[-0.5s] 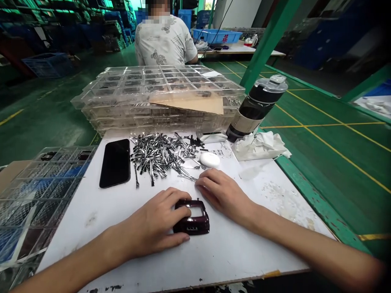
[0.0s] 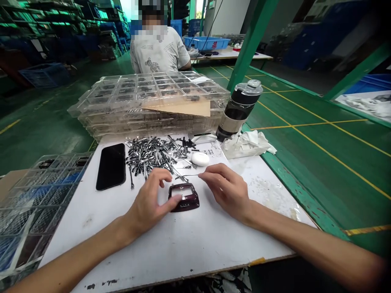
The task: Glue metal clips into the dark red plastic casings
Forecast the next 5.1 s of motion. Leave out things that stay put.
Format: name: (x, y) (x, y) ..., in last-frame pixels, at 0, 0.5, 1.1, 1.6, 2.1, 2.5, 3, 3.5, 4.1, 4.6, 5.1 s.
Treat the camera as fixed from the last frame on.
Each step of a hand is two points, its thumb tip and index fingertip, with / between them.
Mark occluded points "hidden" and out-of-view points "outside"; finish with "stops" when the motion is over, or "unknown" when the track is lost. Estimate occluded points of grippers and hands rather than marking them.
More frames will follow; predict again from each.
dark red plastic casing: (184, 197) (184, 198) (184, 198) (183, 198) (184, 202) (184, 202) (184, 201) (183, 186) (179, 181) stops
thin chrome metal clip: (191, 175) (185, 184) (182, 183) hidden hidden hidden hidden hidden hidden hidden hidden
small black plastic insert: hidden hidden hidden hidden hidden hidden hidden (201, 174) (193, 183) (195, 180) (197, 176)
white oval case: (200, 159) (200, 159) (200, 159) (200, 159) (200, 159) (200, 159) (200, 149) (213, 145) stops
left hand: (180, 195)/(176, 182) (172, 186)/(178, 187) (171, 184)/(174, 185) (176, 203)/(180, 198) (180, 212)/(178, 207) (181, 211)/(178, 206) (180, 210)/(178, 205) (179, 191)/(177, 190) (179, 190)/(179, 179) (181, 193)/(182, 181) (182, 195)/(182, 181)
right hand: (209, 179)/(199, 178) (206, 185)/(198, 186) (199, 183)/(195, 182) (201, 162)/(196, 162) (196, 145)/(193, 148) (198, 144)/(195, 145) (207, 150)/(201, 149) (204, 173)/(204, 170) (199, 189)/(198, 183) (196, 191)/(192, 191) (196, 191)/(192, 192)

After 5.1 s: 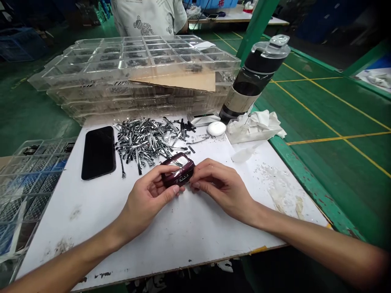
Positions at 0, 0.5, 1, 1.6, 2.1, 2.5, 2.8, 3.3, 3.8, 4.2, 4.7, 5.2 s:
dark red plastic casing: (178, 170) (182, 186) (187, 192) (176, 173) (180, 179) (180, 177) (181, 177) (183, 179) (184, 179) (182, 177) (185, 178) (185, 180)
thin chrome metal clip: hidden (178, 168) (185, 162) (183, 182) (182, 183) (182, 184) (183, 186) (188, 189) (187, 189) (186, 184) (187, 180) (189, 185)
left hand: (180, 187)/(180, 170) (180, 196)/(181, 190) (188, 205)/(187, 191) (178, 193)/(177, 176) (176, 187)/(178, 179) (175, 189)/(180, 177) (178, 193)/(182, 180) (180, 200)/(185, 182) (180, 201)/(186, 183) (174, 189)/(179, 180) (173, 185)/(178, 179) (171, 185)/(177, 186)
right hand: (196, 182)/(191, 183) (205, 164)/(198, 161) (200, 167)/(198, 167) (196, 176)/(200, 174) (194, 179)/(203, 175) (194, 179)/(202, 174) (196, 182)/(204, 181) (204, 188)/(210, 187) (202, 185)/(209, 185) (197, 177)/(201, 182) (199, 174)/(202, 183) (199, 178)/(206, 184)

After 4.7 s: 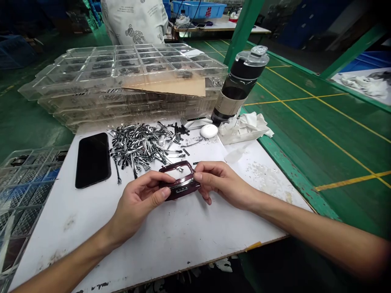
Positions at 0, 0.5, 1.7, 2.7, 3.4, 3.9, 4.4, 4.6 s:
dark red plastic casing: (180, 180) (181, 182) (181, 183) (181, 182) (181, 182) (182, 186) (171, 236) (165, 196)
left hand: (170, 188)/(173, 182) (167, 187)/(172, 188) (168, 188)/(169, 184) (170, 192)/(170, 183) (171, 193)/(172, 183) (166, 199)/(173, 182) (172, 218)/(187, 222) (169, 187)/(162, 179)
right hand: (194, 176)/(197, 184) (194, 179)/(201, 185) (196, 175)/(198, 185) (197, 179)/(198, 184) (196, 177)/(198, 184) (199, 176)/(203, 183) (189, 206)/(192, 215) (224, 172)/(236, 174)

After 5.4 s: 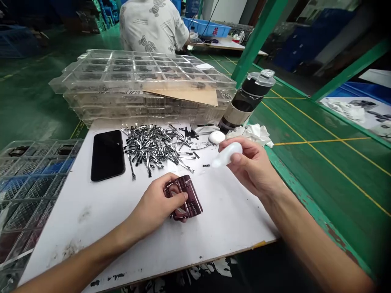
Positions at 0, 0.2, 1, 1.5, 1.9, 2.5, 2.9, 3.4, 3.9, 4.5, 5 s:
small white glue bottle: (228, 154) (228, 157) (223, 162) (221, 162) (222, 162) (229, 162) (226, 174) (222, 179) (229, 165) (221, 167) (234, 158)
right hand: (229, 152)/(225, 145) (236, 151)/(228, 148) (221, 161)/(219, 161) (219, 162)/(218, 162) (219, 162)/(218, 161) (231, 161)/(227, 159) (229, 175)/(221, 171) (224, 180)/(215, 176) (233, 165)/(225, 162) (221, 168)/(219, 164) (235, 158)/(232, 156)

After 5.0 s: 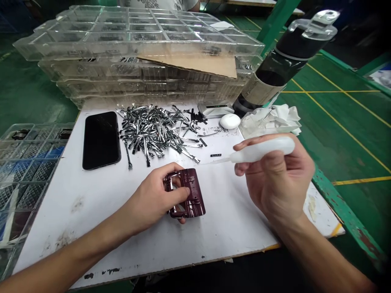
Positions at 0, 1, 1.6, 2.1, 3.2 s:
small white glue bottle: (263, 150) (355, 106) (256, 167) (270, 162) (249, 183)
thin metal pick tool: hidden (302, 105) (217, 164) (223, 163) (215, 191)
left hand: (194, 188)/(191, 184) (202, 192)/(193, 184) (200, 188)/(193, 183) (198, 189)/(192, 183) (199, 193)/(192, 181)
right hand: (264, 150)/(259, 146) (313, 97)/(316, 102) (219, 164)/(219, 163) (234, 157)/(237, 158) (214, 188)/(217, 192)

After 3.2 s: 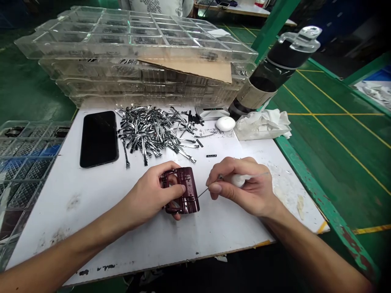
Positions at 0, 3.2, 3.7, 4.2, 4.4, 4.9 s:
dark red plastic casing: hidden hidden hidden (68, 152) (183, 150) (189, 149)
small black plastic insert: (211, 155) (211, 155) (211, 155) (210, 155) (229, 154) hidden
small white glue bottle: (239, 180) hidden (324, 179) (284, 159) (271, 153) (230, 161)
left hand: (194, 191)/(188, 180) (52, 197)/(56, 192) unknown

